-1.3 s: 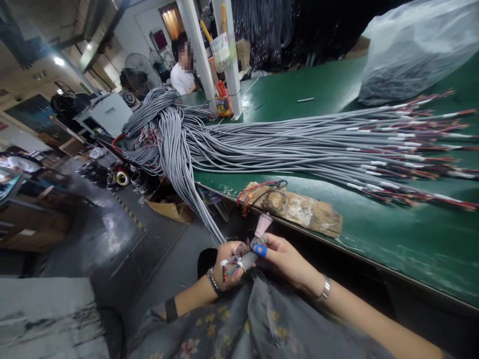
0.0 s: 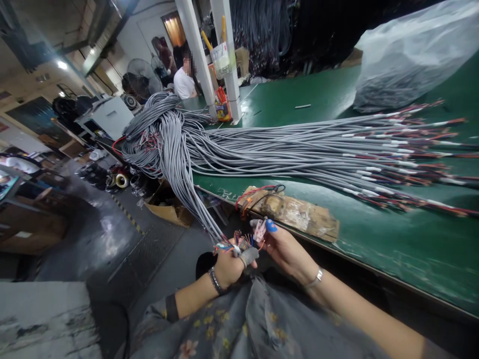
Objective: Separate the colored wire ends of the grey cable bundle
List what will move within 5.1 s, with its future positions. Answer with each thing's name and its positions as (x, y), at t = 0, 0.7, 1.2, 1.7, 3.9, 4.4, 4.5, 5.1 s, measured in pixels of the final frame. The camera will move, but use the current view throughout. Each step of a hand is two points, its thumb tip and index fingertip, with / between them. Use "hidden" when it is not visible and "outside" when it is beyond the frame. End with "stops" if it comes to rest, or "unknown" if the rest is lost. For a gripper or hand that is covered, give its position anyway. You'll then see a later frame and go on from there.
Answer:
left hand: (259, 248)/(254, 262) (255, 249)/(250, 264) (258, 247)/(254, 259) (259, 249)/(252, 262) (255, 253)/(252, 264) (247, 246)/(244, 260) (247, 243)/(246, 255) (257, 247)/(251, 259)
right hand: (267, 221)/(256, 231) (264, 224)/(257, 231) (268, 220)/(257, 239) (266, 218)/(254, 226) (251, 249)/(252, 252) (258, 235)/(258, 242) (263, 226)/(256, 234) (265, 222)/(257, 232)

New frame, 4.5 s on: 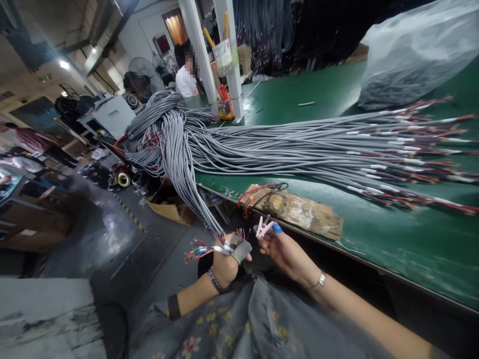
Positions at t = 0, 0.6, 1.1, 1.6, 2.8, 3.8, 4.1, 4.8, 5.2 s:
grey cable bundle with colored wire ends: (222, 238) (225, 240) (221, 243) (226, 247) (219, 246) (221, 243) (224, 244) (221, 246) (220, 243)
left hand: (250, 240)/(248, 253) (259, 244)/(253, 256) (253, 248)/(250, 251) (264, 266)/(263, 246) (248, 281)/(254, 256) (255, 256)/(259, 251) (255, 248)/(257, 251) (257, 267)/(253, 263) (256, 260)/(249, 268)
right hand: (266, 224)/(258, 231) (267, 219)/(260, 230) (272, 228)/(262, 239) (254, 274)/(249, 267) (250, 274)/(246, 276) (251, 271)/(247, 283) (247, 265)/(245, 272) (255, 249)/(260, 252) (253, 250)/(256, 254)

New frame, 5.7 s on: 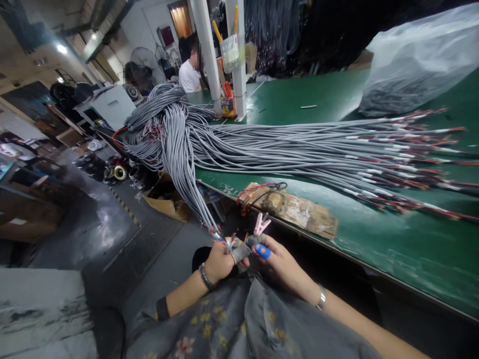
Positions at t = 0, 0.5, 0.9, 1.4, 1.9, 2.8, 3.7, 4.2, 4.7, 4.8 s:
left hand: (253, 247)/(248, 261) (257, 248)/(250, 265) (254, 244)/(249, 260) (260, 244)/(256, 260) (261, 244)/(256, 261) (257, 239)/(254, 257) (259, 244)/(253, 264) (259, 255)/(253, 269) (262, 251)/(253, 267) (262, 250)/(252, 266)
right hand: (254, 245)/(249, 247) (252, 242)/(254, 248) (254, 241)/(256, 249) (267, 218)/(260, 236) (267, 214)/(250, 220) (266, 216)/(256, 227) (262, 237)/(256, 245) (252, 247)/(253, 250) (250, 244)/(251, 247) (250, 243)/(251, 247)

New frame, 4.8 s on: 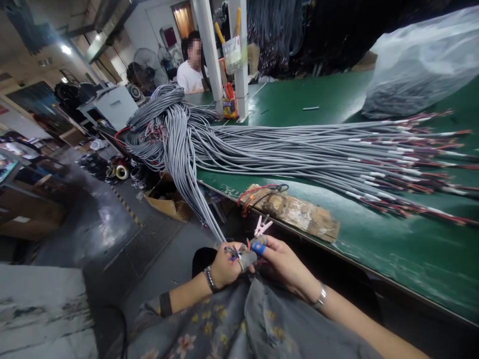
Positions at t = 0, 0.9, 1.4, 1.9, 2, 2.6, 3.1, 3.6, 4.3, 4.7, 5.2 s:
left hand: (262, 252)/(252, 268) (261, 242)/(257, 261) (251, 243)/(250, 258) (252, 238)/(251, 255) (252, 238)/(250, 254) (255, 245)/(249, 263) (254, 252)/(249, 265) (262, 264)/(253, 270) (247, 242)/(247, 257) (247, 242)/(248, 258) (260, 246)/(254, 261)
right hand: (250, 245)/(252, 249) (267, 218)/(255, 228) (270, 226)/(260, 236) (263, 218)/(257, 229) (263, 219)/(258, 228) (259, 234)/(253, 242) (253, 248)/(254, 251) (253, 249)/(254, 252) (252, 246)/(255, 252) (263, 247)/(258, 251) (269, 219)/(257, 228)

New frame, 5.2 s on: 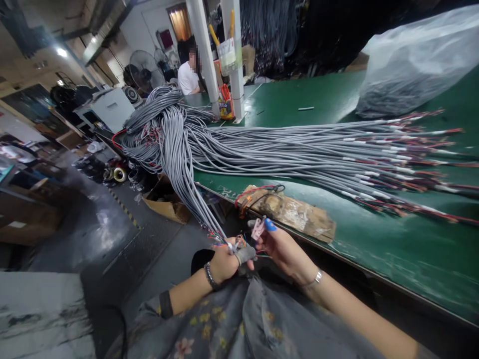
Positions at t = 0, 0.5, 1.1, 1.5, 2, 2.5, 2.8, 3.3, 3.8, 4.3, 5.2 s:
left hand: (258, 248)/(252, 264) (256, 248)/(251, 265) (252, 242)/(250, 261) (254, 242)/(251, 261) (253, 252)/(249, 270) (251, 254)/(249, 267) (256, 256)/(252, 270) (248, 249)/(247, 264) (254, 245)/(251, 260) (255, 246)/(252, 260) (250, 240)/(249, 256)
right hand: (266, 221)/(254, 231) (267, 216)/(252, 228) (264, 221)/(255, 230) (261, 217)/(251, 227) (257, 245)/(254, 250) (255, 256)/(250, 252) (250, 252)/(251, 254) (248, 247)/(251, 253) (266, 222)/(253, 232) (268, 217)/(254, 227) (262, 221)/(254, 226)

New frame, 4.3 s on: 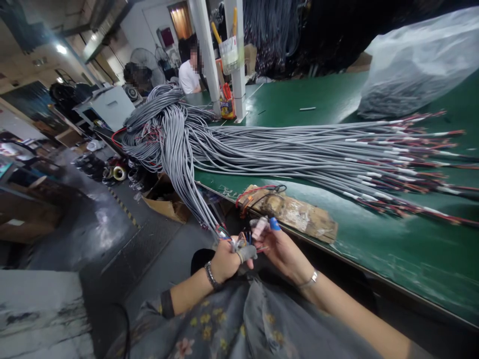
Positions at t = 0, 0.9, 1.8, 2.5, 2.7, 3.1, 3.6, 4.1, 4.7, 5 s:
left hand: (256, 246)/(252, 260) (251, 240)/(250, 255) (257, 258)/(250, 270) (255, 252)/(250, 268) (251, 248)/(246, 263) (247, 247)/(245, 262) (253, 250)/(250, 267) (248, 248)/(244, 264) (258, 244)/(253, 260) (259, 246)/(252, 262)
right hand: (270, 217)/(255, 227) (264, 220)/(255, 226) (249, 250)/(249, 253) (249, 246)/(249, 252) (251, 247)/(252, 252) (251, 247)/(255, 255) (248, 244)/(250, 253) (262, 236)/(257, 241) (268, 219)/(254, 226) (271, 218)/(255, 226)

